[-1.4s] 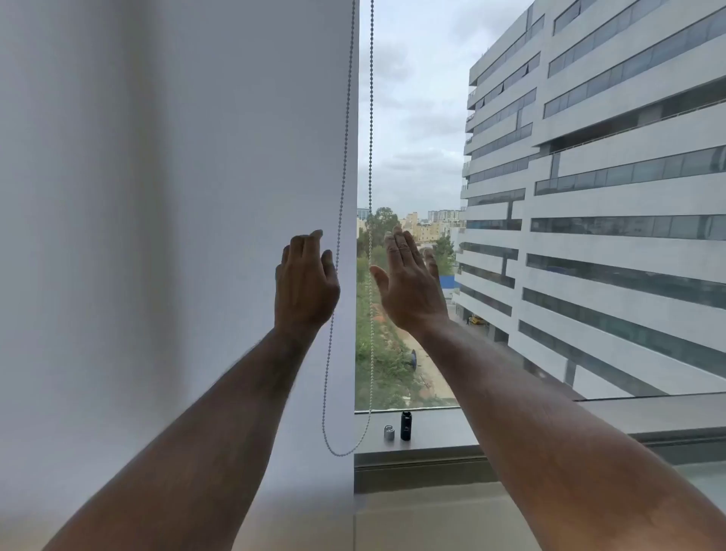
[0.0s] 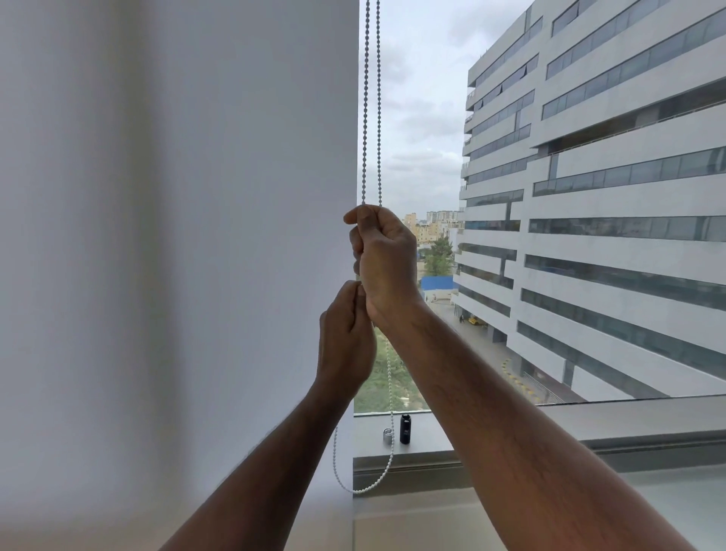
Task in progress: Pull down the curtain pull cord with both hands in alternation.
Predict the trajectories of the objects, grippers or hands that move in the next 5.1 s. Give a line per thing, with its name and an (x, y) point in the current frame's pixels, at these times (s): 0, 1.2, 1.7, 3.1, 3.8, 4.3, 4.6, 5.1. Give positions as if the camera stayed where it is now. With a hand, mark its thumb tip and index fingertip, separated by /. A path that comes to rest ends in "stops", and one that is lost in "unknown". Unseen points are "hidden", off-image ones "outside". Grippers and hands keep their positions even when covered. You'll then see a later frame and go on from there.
white roller blind: (179, 278) (184, 267) (179, 263) (160, 270) (174, 256) (174, 253) (172, 250) (168, 242)
left hand: (359, 292)/(371, 313) (364, 170)/(386, 165) (357, 226)/(382, 231) (336, 312)/(361, 309) (360, 183)/(383, 181) (354, 241)/(376, 249) (354, 278)/(375, 289) (357, 340)/(378, 348)
right hand: (362, 219)/(345, 224) (372, 343)/(355, 351) (370, 371)/(347, 373) (376, 263)/(356, 271) (361, 372)/(341, 381) (383, 311)/(360, 311) (375, 198)/(360, 198) (366, 215)/(346, 216)

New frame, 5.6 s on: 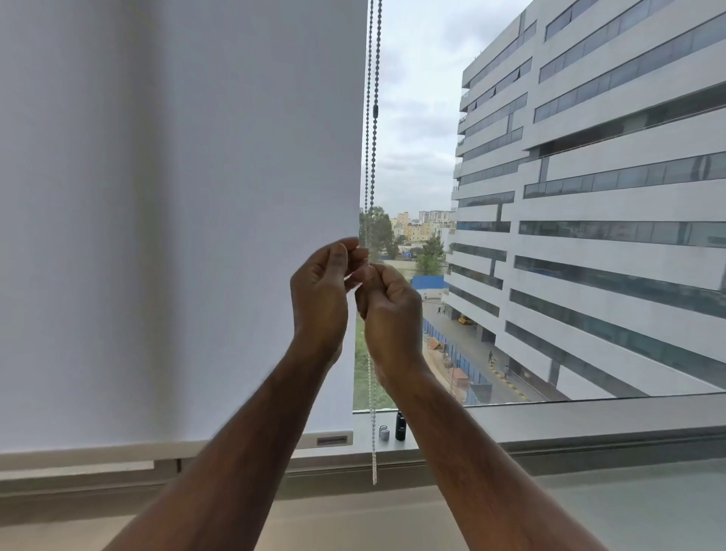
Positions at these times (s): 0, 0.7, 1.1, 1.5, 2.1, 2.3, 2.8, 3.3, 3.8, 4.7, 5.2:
white beaded pull cord: (370, 256) (361, 255) (358, 250) (362, 255) (366, 255) (368, 251) (363, 258) (361, 252) (352, 265) (361, 241) (366, 254)
white roller blind: (179, 227) (182, 212) (168, 201) (167, 191) (170, 186) (173, 177) (180, 161) (179, 150) (171, 133) (169, 114) (181, 96)
left hand: (336, 253)/(357, 244) (356, 195)/(377, 191) (349, 246)/(372, 247) (354, 296)/(376, 301) (342, 310)/(367, 302) (331, 272)/(356, 254) (353, 178)/(370, 174) (349, 212)/(371, 218) (343, 281)/(363, 295) (329, 275)/(354, 271) (356, 150)/(375, 147)
right hand: (369, 273)/(350, 283) (357, 354)/(337, 364) (392, 284)/(370, 282) (376, 175)/(362, 167) (373, 231)/(352, 233) (369, 267)/(349, 274) (360, 345)/(341, 352) (350, 366)/(328, 377) (370, 231)/(366, 214) (361, 249)/(343, 254) (361, 311)/(342, 314)

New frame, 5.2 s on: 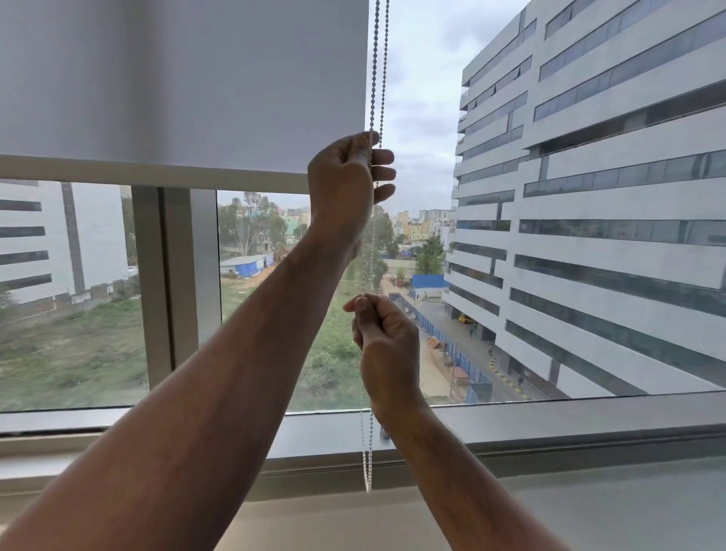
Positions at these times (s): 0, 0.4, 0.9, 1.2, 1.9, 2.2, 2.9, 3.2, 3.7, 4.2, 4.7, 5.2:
white beaded pull cord: (369, 252) (359, 253) (358, 233) (362, 240) (367, 237) (369, 255) (359, 246) (364, 232) (386, 256) (382, 246) (371, 247) (367, 256)
white roller blind: (184, 93) (180, 80) (170, 59) (167, 52) (180, 42) (195, 28) (355, 24) hidden hidden hidden hidden hidden
left hand: (359, 148)/(378, 144) (357, 168)/(377, 169) (353, 239)/(373, 248) (359, 270)/(379, 278) (336, 269)/(357, 266) (344, 197)/(364, 194) (361, 195)/(380, 198) (360, 225)/(379, 231) (380, 306)/(398, 314) (360, 308)/(382, 307) (354, 175)/(378, 173) (369, 172)/(389, 171)
right hand: (363, 308)/(345, 312) (354, 339)/(337, 343) (386, 240)/(366, 237) (375, 158)/(368, 153) (370, 224)/(352, 231) (365, 282)/(348, 290) (362, 332)/(342, 343) (397, 276)/(376, 275) (387, 180)/(373, 175) (384, 220)/(367, 219) (371, 300)/(354, 303) (366, 356)/(348, 359)

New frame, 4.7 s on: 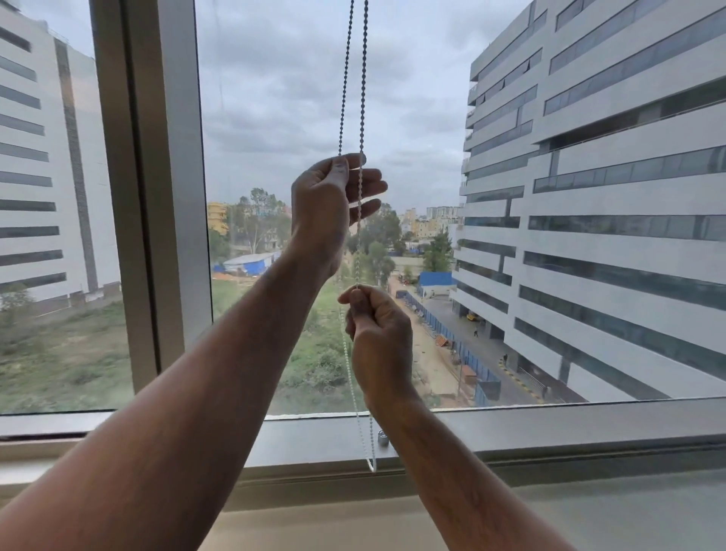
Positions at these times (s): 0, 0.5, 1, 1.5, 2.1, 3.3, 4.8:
white beaded pull cord: (358, 244) (353, 254) (354, 235) (366, 245) (371, 234) (352, 228) (366, 255)
left hand: (339, 166)/(365, 164) (355, 162)/(376, 160) (349, 226)/(371, 231) (358, 295)/(380, 302) (343, 287)/(367, 286) (347, 205)/(368, 206) (362, 274)/(380, 285)
right hand: (359, 302)/(340, 305) (354, 363)/(334, 366) (389, 293)/(369, 292) (373, 157)/(356, 157) (372, 236)/(353, 243) (363, 334)/(340, 344) (366, 194)/(351, 197)

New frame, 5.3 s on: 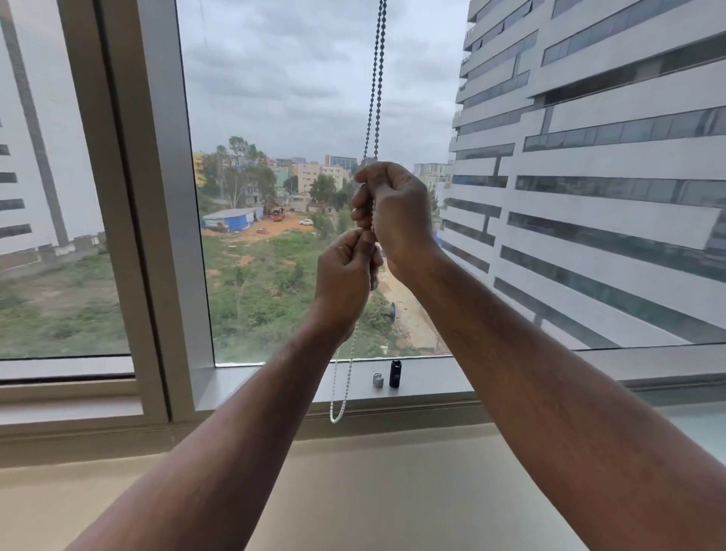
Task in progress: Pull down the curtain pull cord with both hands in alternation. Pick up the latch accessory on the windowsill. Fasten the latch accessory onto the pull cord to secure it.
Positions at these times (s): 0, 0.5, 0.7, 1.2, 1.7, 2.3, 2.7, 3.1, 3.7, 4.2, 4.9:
white beaded pull cord: (373, 218) (369, 236) (347, 265) (347, 265) (347, 265) (347, 265) (347, 265) (347, 265) (353, 267) (371, 272) (377, 277)
small silver latch clip: (378, 381) (378, 381) (378, 381) (378, 381) (378, 381) (374, 378) (347, 371) (313, 362) (336, 354) (359, 379) (359, 377)
black latch body: (395, 374) (395, 374) (395, 374) (395, 374) (395, 374) (396, 370) (395, 372) (393, 387) (384, 401) (391, 400) (388, 390)
left hand: (368, 236)/(378, 257) (351, 277)/(370, 284) (343, 292)/(362, 296) (312, 352)/(322, 354) (357, 387)/(353, 374) (373, 382)/(372, 375) (344, 376)/(346, 365) (314, 371)/(311, 360) (339, 358)/(346, 351) (362, 386)/(364, 372) (364, 386)/(366, 374)
right hand: (375, 177)/(358, 185) (377, 241)/(358, 247) (389, 271)/(372, 272) (403, 359)/(398, 361) (392, 379)/(406, 364) (388, 376)/(389, 370) (387, 377)/(387, 372) (384, 393)/(385, 377) (376, 404)/(378, 386) (383, 406)/(392, 390) (374, 403)/(386, 386)

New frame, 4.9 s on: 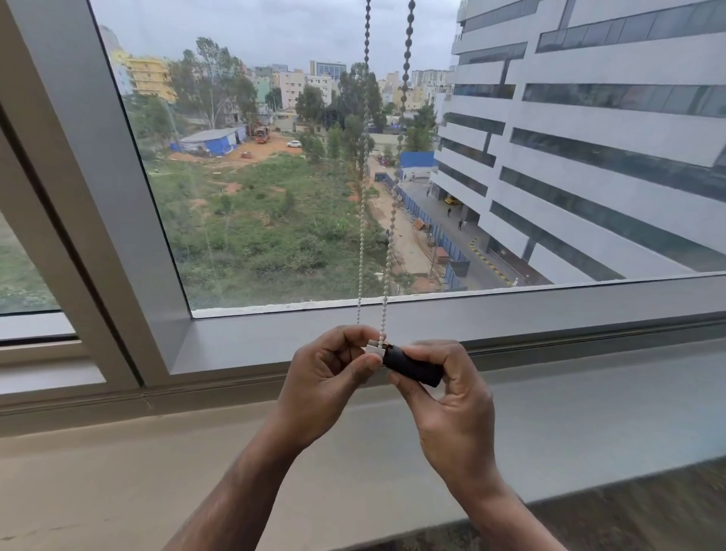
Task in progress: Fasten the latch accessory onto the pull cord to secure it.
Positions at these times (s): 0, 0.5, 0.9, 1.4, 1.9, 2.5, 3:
white beaded pull cord: (394, 204) (391, 207) (391, 208) (396, 210) (392, 212) (392, 219) (378, 225)
small silver latch clip: (373, 351) (372, 351) (372, 350) (377, 350) (376, 351) (370, 380) (363, 401)
black latch body: (413, 366) (409, 367) (402, 366) (406, 363) (409, 367) (389, 400) (374, 414)
left hand: (377, 356)/(379, 340) (375, 357)/(378, 342) (376, 352)/(380, 339) (381, 358)/(382, 338) (378, 359)/(384, 342) (370, 388)/(380, 370) (358, 405)/(366, 391)
right hand: (391, 377)/(408, 357) (397, 370)/(408, 361) (399, 366)/(405, 362) (400, 364)/(406, 356) (393, 374)/(405, 359) (368, 404)/(375, 384) (349, 417)/(358, 407)

